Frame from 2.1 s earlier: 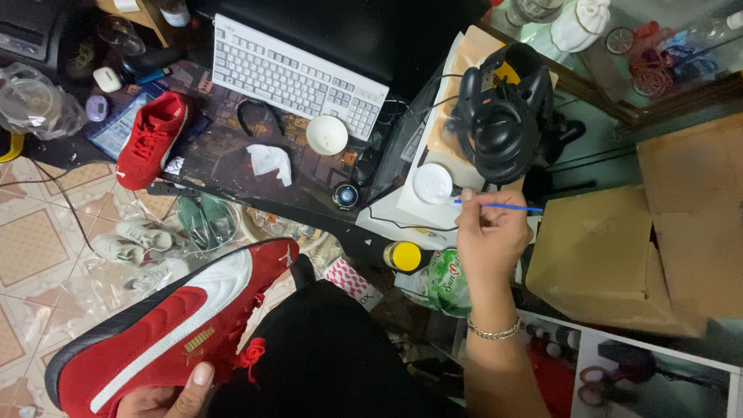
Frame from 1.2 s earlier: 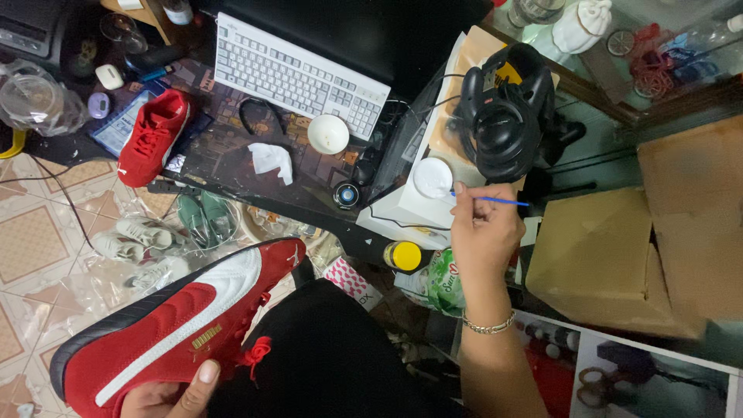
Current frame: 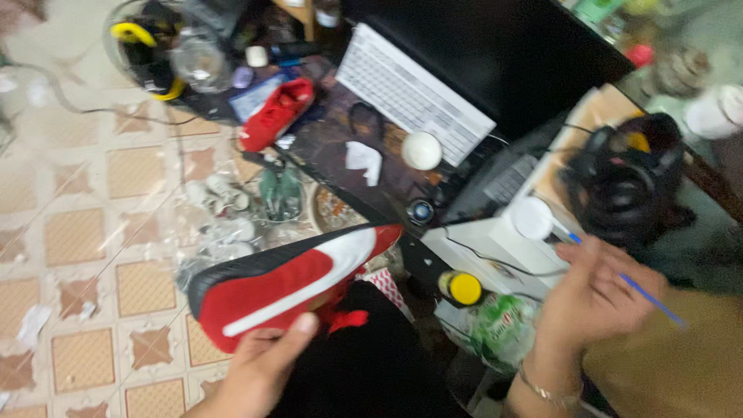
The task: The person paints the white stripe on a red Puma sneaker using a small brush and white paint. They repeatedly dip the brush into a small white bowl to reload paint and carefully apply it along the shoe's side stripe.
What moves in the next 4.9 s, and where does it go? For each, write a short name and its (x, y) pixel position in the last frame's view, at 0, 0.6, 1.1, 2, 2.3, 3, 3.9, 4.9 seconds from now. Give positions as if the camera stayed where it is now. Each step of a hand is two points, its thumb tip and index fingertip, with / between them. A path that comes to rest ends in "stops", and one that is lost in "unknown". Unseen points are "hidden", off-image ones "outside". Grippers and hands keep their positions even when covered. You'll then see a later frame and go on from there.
red Puma sneaker with white stripe: (290, 283) (285, 291) (276, 296) (271, 299) (284, 292) (277, 296) (267, 301) (269, 299)
small blue paintbrush: (615, 274) (390, 358) (382, 367) (382, 368) (369, 381) (375, 380) (390, 367) (395, 356)
left hand: (301, 318)/(314, 295) (324, 331)/(338, 280) (313, 337)/(341, 301) (310, 345)/(334, 304) (331, 336)/(363, 329) (325, 339)/(354, 324) (311, 349)/(339, 311) (316, 340)/(333, 298)
right hand: (590, 241)/(615, 257) (363, 338)/(393, 341) (356, 340)/(390, 349) (351, 342)/(376, 352) (339, 360)/(372, 369) (343, 354)/(374, 367) (358, 339)/(385, 353) (366, 324)/(390, 340)

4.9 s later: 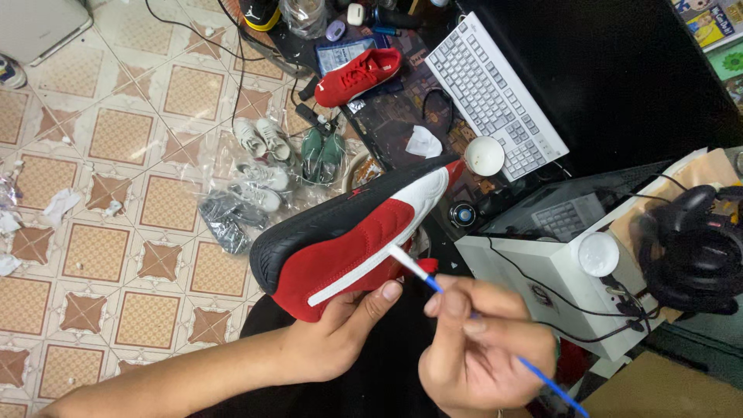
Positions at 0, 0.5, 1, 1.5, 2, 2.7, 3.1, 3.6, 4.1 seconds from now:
red Puma sneaker with white stripe: (353, 240) (349, 239) (346, 234) (296, 220) (314, 225) (299, 216) (375, 230) (372, 237) (362, 242)
small blue paintbrush: (483, 325) (456, 338) (530, 309) (647, 319) (608, 300) (629, 297) (659, 363) (455, 352) (439, 353)
left hand: (392, 291)/(410, 260) (393, 291)/(408, 287) (373, 290)/(390, 255) (293, 271)/(292, 260) (305, 274)/(307, 231) (282, 262)/(295, 243) (412, 273)/(418, 237) (410, 297)/(418, 267) (402, 304)/(410, 274)
right hand: (454, 289)/(485, 308) (423, 310)/(459, 327) (510, 275)/(539, 297) (631, 293)/(645, 309) (596, 281)/(601, 294) (616, 282)/(627, 294) (626, 318)/(644, 338) (436, 333)/(474, 348) (422, 332)/(457, 347)

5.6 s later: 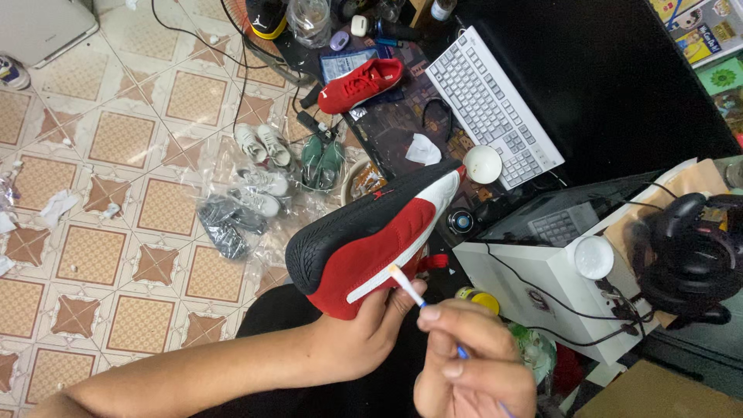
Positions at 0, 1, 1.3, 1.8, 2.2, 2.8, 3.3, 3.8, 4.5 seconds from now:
red Puma sneaker with white stripe: (371, 239) (374, 238) (374, 238) (332, 231) (323, 222) (328, 228) (328, 230) (362, 234) (369, 242)
small blue paintbrush: (450, 340) (443, 344) (425, 345) (613, 320) (614, 306) (626, 300) (626, 290) (679, 317) (443, 354)
left hand: (414, 295)/(418, 272) (423, 291)/(427, 261) (426, 291)/(426, 261) (375, 277)/(377, 235) (341, 274)/(341, 227) (346, 289)/(343, 229) (350, 291)/(346, 235) (399, 300)/(395, 241) (420, 301)/(417, 266)
right hand: (426, 332)/(457, 354) (411, 346)/(447, 369) (405, 344)/(438, 367) (590, 287)/(606, 307) (596, 287)/(606, 294) (609, 282)/(618, 288) (613, 278)/(623, 281) (665, 285)/(685, 304) (425, 333)/(459, 349)

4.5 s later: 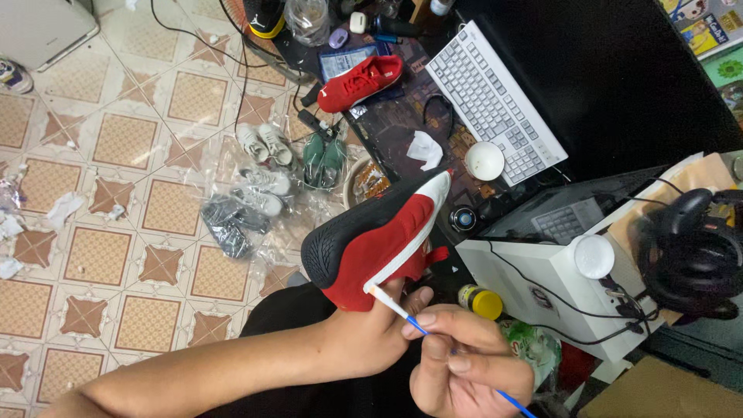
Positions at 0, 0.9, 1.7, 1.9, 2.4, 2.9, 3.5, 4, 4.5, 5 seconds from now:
red Puma sneaker with white stripe: (376, 243) (376, 249) (376, 252) (377, 251) (375, 250) (376, 250) (338, 184) (237, 193) (262, 251) (256, 252)
small blue paintbrush: (453, 354) (449, 362) (467, 354) (479, 352) (482, 355) (517, 320) (648, 327) (574, 261) (377, 260) (363, 281)
left hand: (428, 301)/(425, 266) (427, 314)/(414, 297) (425, 313)/(419, 288) (423, 313)/(423, 290) (426, 311)/(427, 271) (432, 313)/(431, 272) (336, 221)/(345, 212) (229, 218)/(228, 187) (227, 266)/(243, 203) (223, 269)/(241, 205)
right hand: (434, 333)/(469, 349) (433, 338)/(467, 351) (447, 332)/(480, 352) (455, 325)/(488, 342) (459, 320)/(494, 337) (493, 293)/(517, 311) (655, 314)/(630, 321) (567, 253)/(565, 239) (355, 255)/(375, 247) (334, 277)/(353, 272)

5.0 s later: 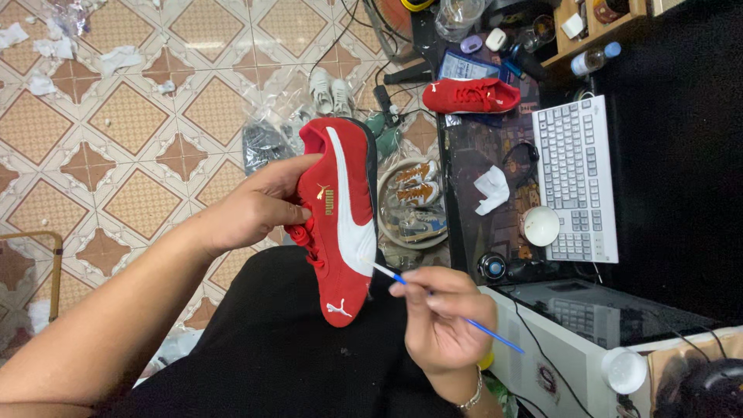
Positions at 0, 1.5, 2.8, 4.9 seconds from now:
red Puma sneaker with white stripe: (339, 218) (363, 227) (398, 240) hidden
small blue paintbrush: (447, 308) (458, 331) (484, 321) outside
left hand: (303, 219)/(346, 166) (327, 229)/(378, 183) (358, 252)/(404, 198) unknown
right hand: (414, 286)/(444, 295) (430, 305)/(460, 322) (458, 288)/(489, 305) (628, 395)/(638, 402)

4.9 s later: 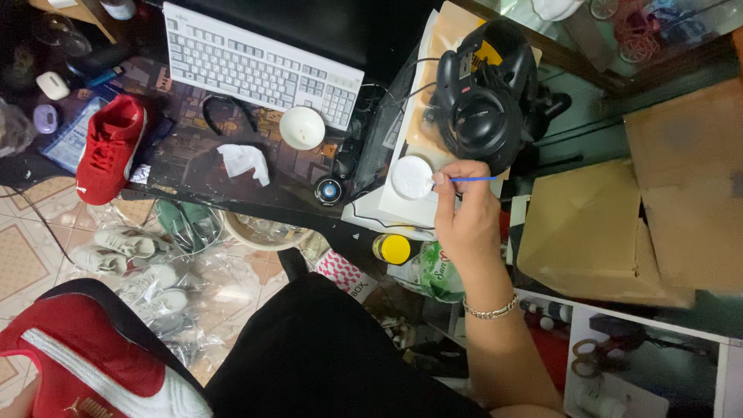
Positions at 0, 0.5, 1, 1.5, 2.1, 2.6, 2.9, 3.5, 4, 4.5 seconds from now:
red Puma sneaker with white stripe: hidden (118, 369) (122, 380) (112, 392) (115, 388) (115, 390) (115, 391) (119, 390) (114, 396) (114, 398)
small blue paintbrush: (462, 179) (487, 174) (304, 342) (278, 363) (268, 382) (277, 367) (275, 365) (274, 382) stops
right hand: (439, 175)/(449, 170) (466, 165)/(483, 164) (283, 341)/(310, 324) (249, 366)/(265, 355) (245, 387)/(257, 377) (250, 372)/(264, 361) (249, 369)/(268, 358) (246, 386)/(263, 375) stops

